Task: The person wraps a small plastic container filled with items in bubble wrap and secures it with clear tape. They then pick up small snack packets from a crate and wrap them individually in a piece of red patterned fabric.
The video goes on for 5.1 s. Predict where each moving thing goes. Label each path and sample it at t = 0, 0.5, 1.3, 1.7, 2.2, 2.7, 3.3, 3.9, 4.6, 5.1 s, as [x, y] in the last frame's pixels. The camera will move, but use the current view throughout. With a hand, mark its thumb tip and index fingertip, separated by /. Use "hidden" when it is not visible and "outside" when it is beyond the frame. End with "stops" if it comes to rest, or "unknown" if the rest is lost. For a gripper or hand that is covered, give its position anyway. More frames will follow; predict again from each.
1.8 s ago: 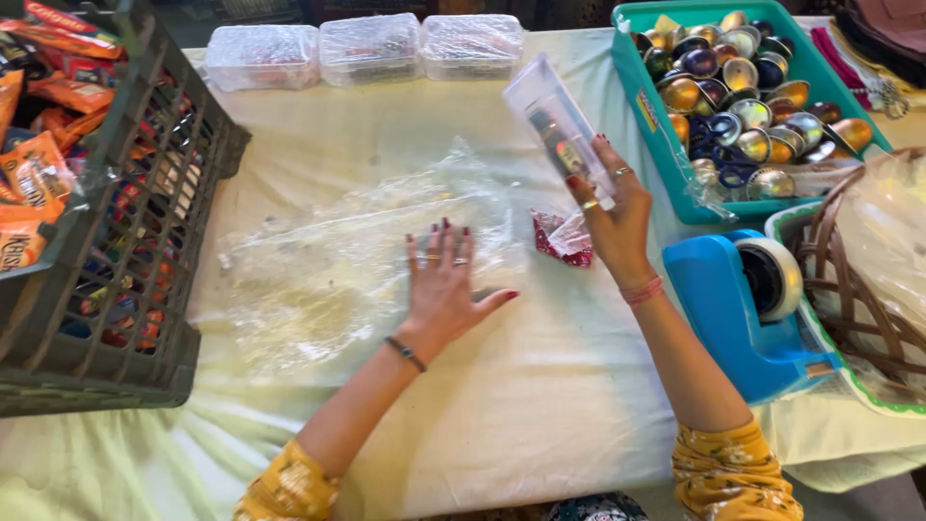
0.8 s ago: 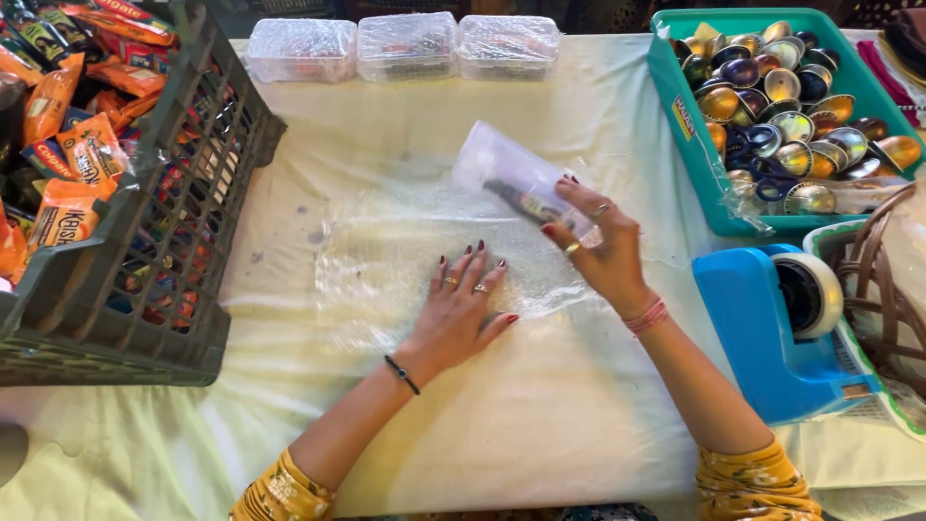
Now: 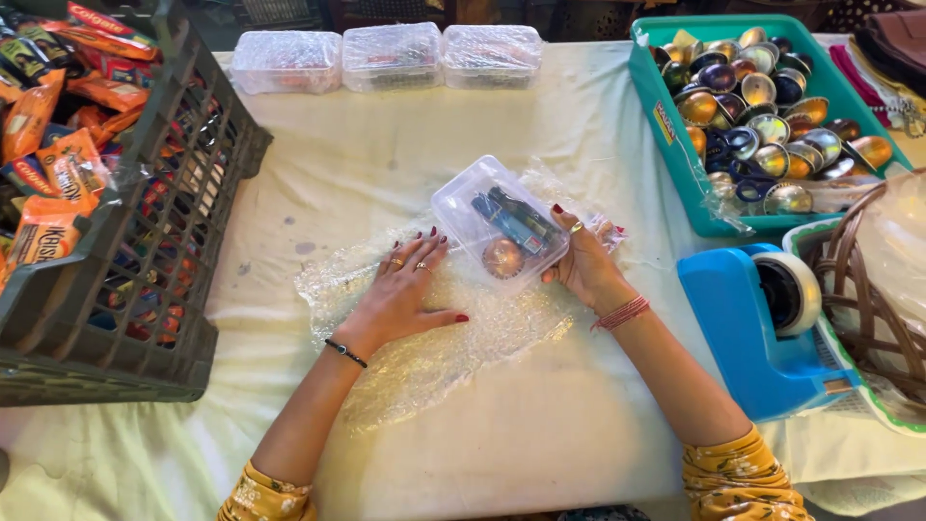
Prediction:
clear plastic container with small items: [501, 224] [473, 243] [509, 232] [491, 250] [487, 255] [484, 255] [476, 282] [484, 272] stops
bubble wrap sheet: [441, 304] [457, 285] [482, 290] [485, 282] [488, 282] [483, 283] [468, 261] [470, 250] [470, 261] [470, 242]
left hand: [465, 320]/[442, 240] [472, 304]/[406, 240] [473, 307]/[416, 225] [464, 309]/[403, 224] [455, 310]/[389, 248] [449, 450]/[480, 349] [483, 359]/[491, 348] [481, 238]/[487, 231] [504, 303]/[496, 294] [495, 238]/[487, 229]
right hand: [563, 210]/[536, 222] [539, 230]/[512, 244] [565, 213]/[549, 219] [536, 230]/[529, 223] [527, 236]/[529, 224] [490, 312]/[504, 230] [530, 275]/[498, 227] [561, 225]/[530, 220] [485, 199]/[503, 154] [525, 191]/[530, 170]

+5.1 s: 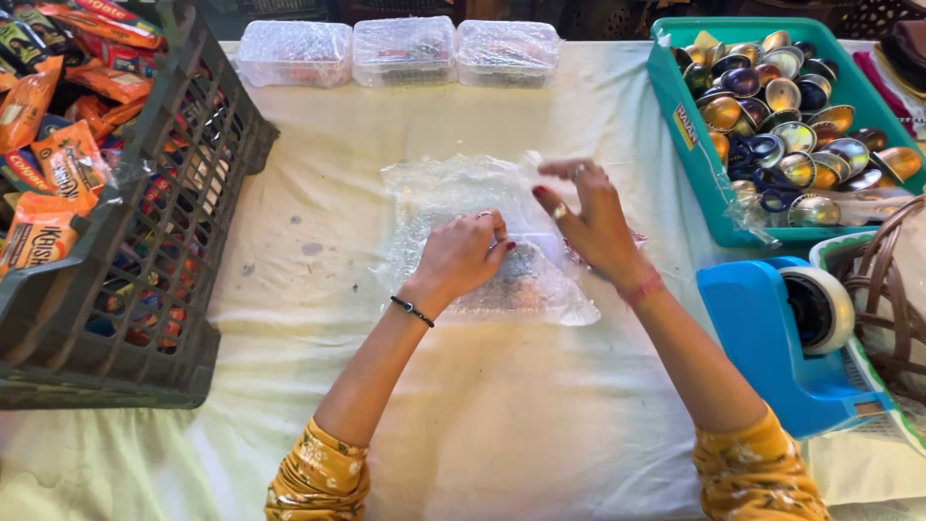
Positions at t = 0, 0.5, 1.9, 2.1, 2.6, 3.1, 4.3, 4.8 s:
clear plastic container with small items: [493, 272] [493, 272] [476, 273] [480, 277] [485, 292] stops
bubble wrap sheet: [482, 246] [477, 242] [461, 258] [468, 256] [465, 253] [469, 256] [470, 267] [470, 274]
left hand: [508, 242]/[500, 234] [496, 239]/[486, 230] [508, 324]/[501, 308] [504, 315]/[495, 300] [478, 240]/[466, 232] [468, 253]/[453, 241] [452, 277]/[441, 262] [453, 281]/[451, 264]
right hand: [540, 195]/[545, 173] [524, 312]/[517, 287] [532, 323]/[503, 231] [533, 319]/[501, 232] [537, 261]/[531, 239] [559, 237]/[558, 249] [565, 228]/[571, 252] [564, 245]/[568, 242]

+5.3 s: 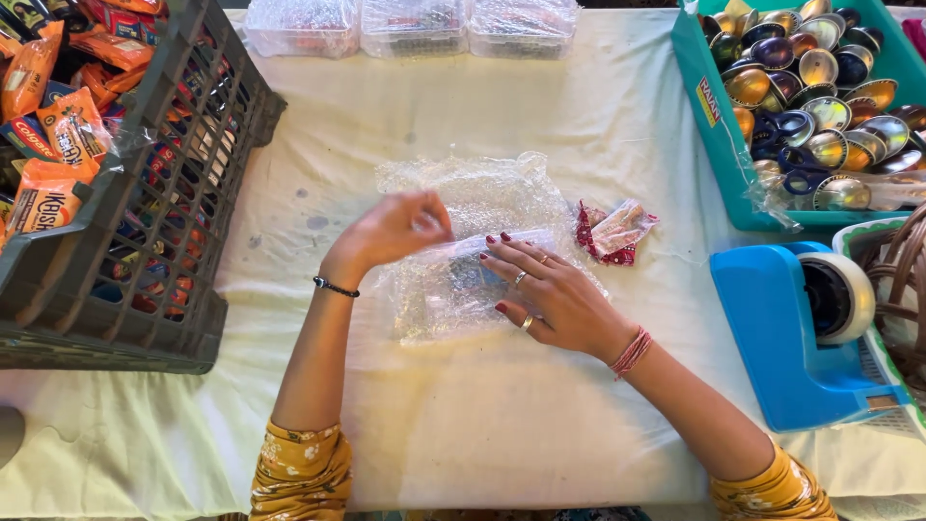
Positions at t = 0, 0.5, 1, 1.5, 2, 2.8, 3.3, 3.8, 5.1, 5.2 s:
clear plastic container with small items: [489, 278] [504, 280] [505, 288] [482, 281] stops
bubble wrap sheet: [480, 252] [485, 250] [498, 272] [485, 275] [488, 281] stops
left hand: [452, 251]/[447, 239] [441, 184]/[425, 170] [472, 294]/[469, 278] [475, 300]/[473, 288] [483, 302]/[472, 300] [482, 313]/[475, 313] [473, 320]/[466, 306] [441, 330]/[440, 322] [478, 341]/[477, 282] [476, 341]/[477, 276]
right hand: [500, 308]/[484, 256] [497, 307]/[484, 258] [496, 312]/[496, 280] [532, 254]/[536, 252] [555, 302]/[558, 293] [537, 314]/[523, 296] [507, 337]/[499, 301] [521, 322]/[488, 317] [502, 331]/[511, 307] [502, 332]/[508, 304]

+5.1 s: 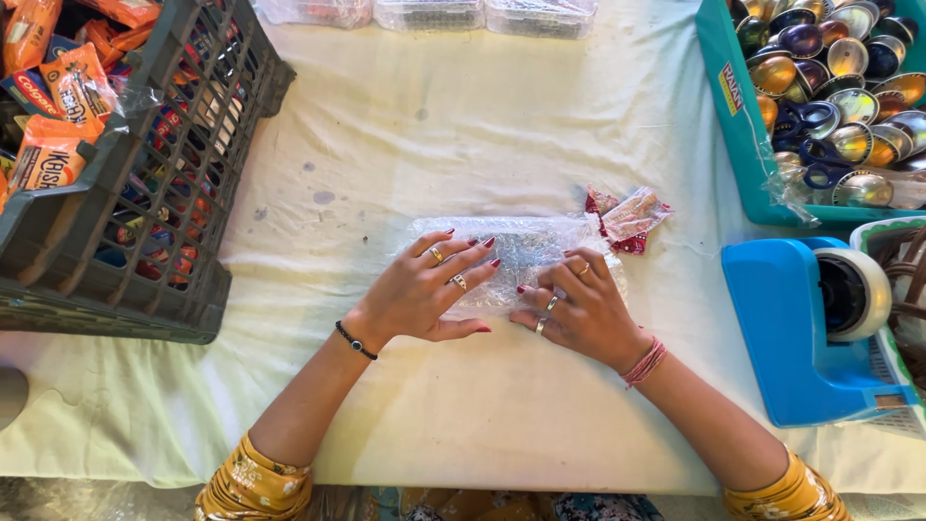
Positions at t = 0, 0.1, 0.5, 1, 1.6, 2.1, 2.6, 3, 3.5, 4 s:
clear plastic container with small items: [508, 262] [506, 263] [507, 263] [507, 263] [494, 253] [497, 242] [510, 249] [529, 266] [528, 279] [533, 271]
bubble wrap sheet: [509, 262] [508, 263] [510, 263] [510, 263] [497, 250] [495, 246] [511, 246] [529, 266] [527, 279] [533, 271]
left hand: [489, 326]/[491, 265] [487, 326]/[492, 260] [482, 332]/[485, 258] [471, 298]/[463, 298] [514, 349]/[492, 324] [490, 221]/[476, 205] [502, 240]/[500, 211] [507, 218]/[511, 208] [503, 156]/[477, 192] [429, 157]/[486, 171]
right hand: [514, 318]/[524, 294] [514, 318]/[522, 290] [513, 313]/[507, 287] [513, 313]/[505, 287] [548, 288]/[531, 270] [536, 269]/[556, 234] [583, 236]/[569, 239] [561, 253]/[586, 257] [550, 273]/[586, 263] [566, 254]/[590, 251]

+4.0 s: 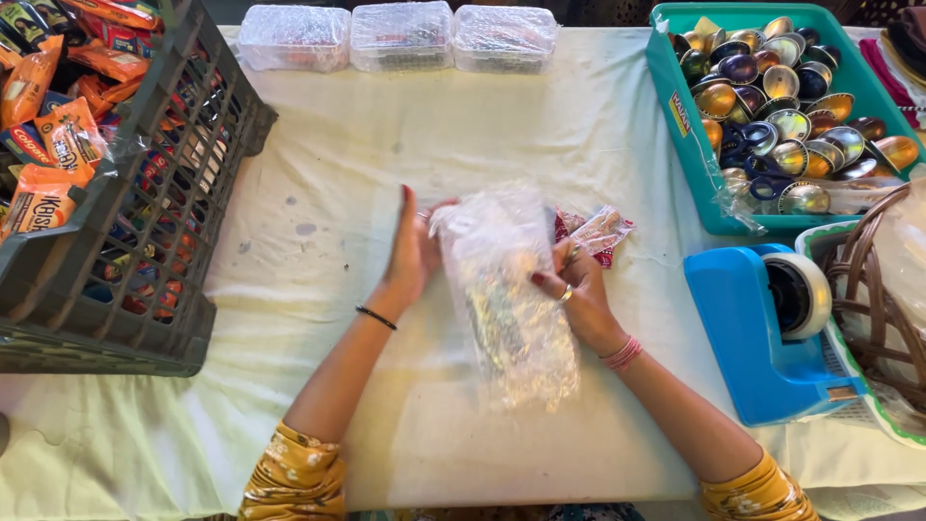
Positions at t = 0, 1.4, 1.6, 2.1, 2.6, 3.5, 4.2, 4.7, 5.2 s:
clear plastic container with small items: [506, 294] [528, 326] [531, 331] [534, 342] [528, 333] [520, 343] [522, 344] [520, 338] [514, 334]
bubble wrap sheet: [506, 294] [528, 326] [531, 331] [534, 342] [528, 333] [520, 343] [522, 344] [519, 341] [514, 340]
left hand: [402, 191]/[458, 201] [503, 248]/[517, 242] [506, 252]/[519, 246] [516, 260]/[525, 240] [493, 243]/[496, 240] [507, 259]/[507, 253] [511, 258]/[514, 269] [495, 257]/[504, 246] [475, 219]/[511, 247]
right hand: [536, 275]/[559, 272] [546, 237]/[544, 232] [544, 236]/[546, 231] [532, 256]/[525, 239] [543, 247]/[542, 246] [533, 253]/[531, 254] [532, 253]/[526, 248] [518, 287]/[511, 251] [519, 289]/[516, 262]

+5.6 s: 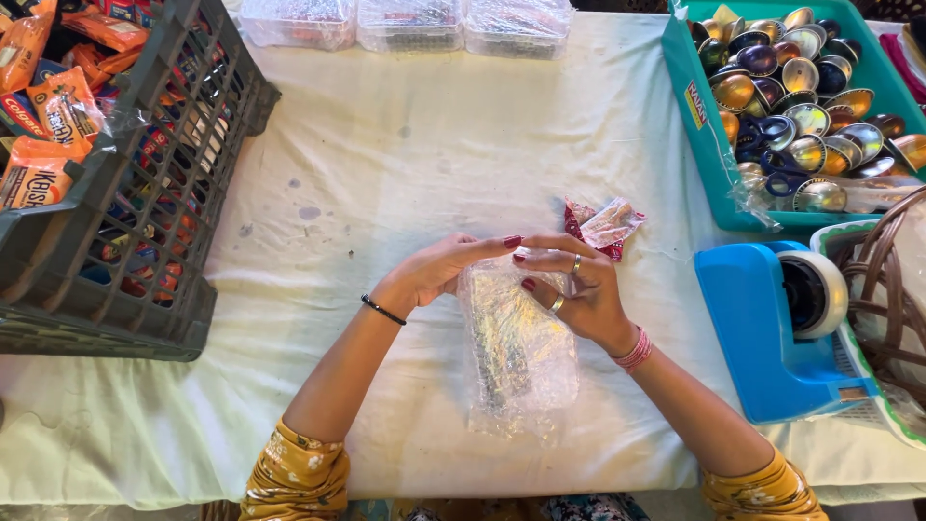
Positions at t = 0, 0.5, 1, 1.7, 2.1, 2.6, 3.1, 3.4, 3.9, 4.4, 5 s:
clear plastic container with small items: [519, 331] [515, 330] [496, 288] [499, 288] [499, 289] stops
bubble wrap sheet: [519, 337] [515, 338] [498, 294] [497, 294] [498, 294] [500, 294] stops
blue tape dispenser: [776, 330] [776, 330] [776, 330] [776, 330] [776, 330] [776, 330] [776, 330] [776, 330] [785, 325] [663, 86] [674, 121]
left hand: [510, 241]/[509, 272] [506, 259]/[503, 275] [459, 223]/[463, 225] [463, 227]/[471, 209] [464, 229]/[468, 209] stops
right hand: [526, 287]/[521, 262] [539, 274]/[546, 234] [827, 210]/[857, 184] [866, 362]/[872, 367] [865, 349]/[879, 355] [861, 345]/[877, 361] [783, 414]/[897, 413] [789, 403]/[897, 409] [789, 404]/[863, 366] [645, 139]/[701, 109] [659, 168]/[725, 137]

